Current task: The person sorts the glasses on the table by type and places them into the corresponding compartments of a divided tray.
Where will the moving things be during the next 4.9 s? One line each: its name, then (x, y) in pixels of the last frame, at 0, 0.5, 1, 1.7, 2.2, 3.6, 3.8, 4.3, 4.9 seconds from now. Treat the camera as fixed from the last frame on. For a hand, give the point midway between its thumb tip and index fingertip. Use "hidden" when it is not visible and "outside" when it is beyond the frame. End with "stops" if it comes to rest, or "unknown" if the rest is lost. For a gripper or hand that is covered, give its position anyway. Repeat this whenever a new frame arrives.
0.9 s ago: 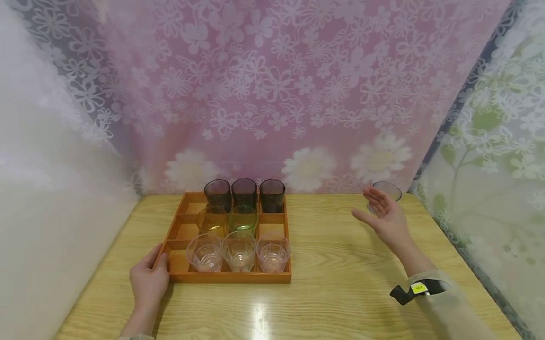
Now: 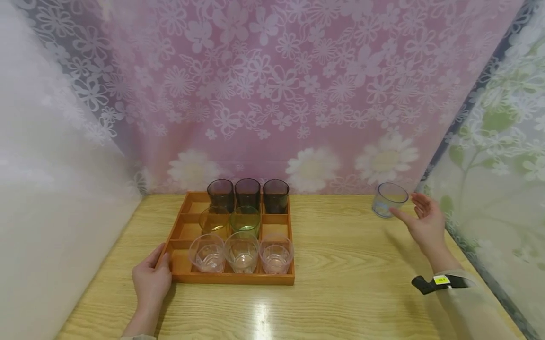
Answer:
clear blue-tinted glass: (389, 200) (388, 200) (389, 199) (390, 198) (386, 197) (329, 204) (319, 204) (300, 203) (292, 210)
right hand: (408, 199) (396, 197) (389, 194) (389, 193) (384, 192) (326, 203) (318, 204) (299, 202) (291, 210)

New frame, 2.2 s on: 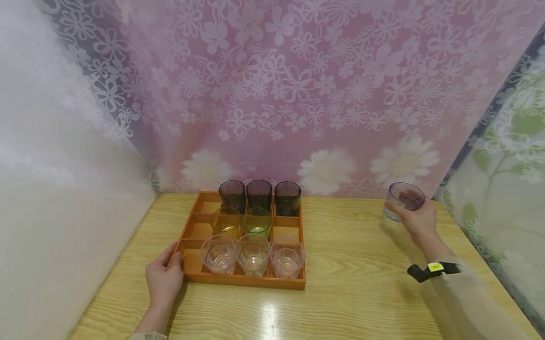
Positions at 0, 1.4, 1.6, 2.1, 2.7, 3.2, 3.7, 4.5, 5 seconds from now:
clear blue-tinted glass: (403, 202) (342, 208) (332, 208) (313, 206) (304, 213) (289, 221) (288, 223) stops
right hand: (400, 196) (339, 206) (330, 207) (311, 205) (303, 213) (289, 220) stops

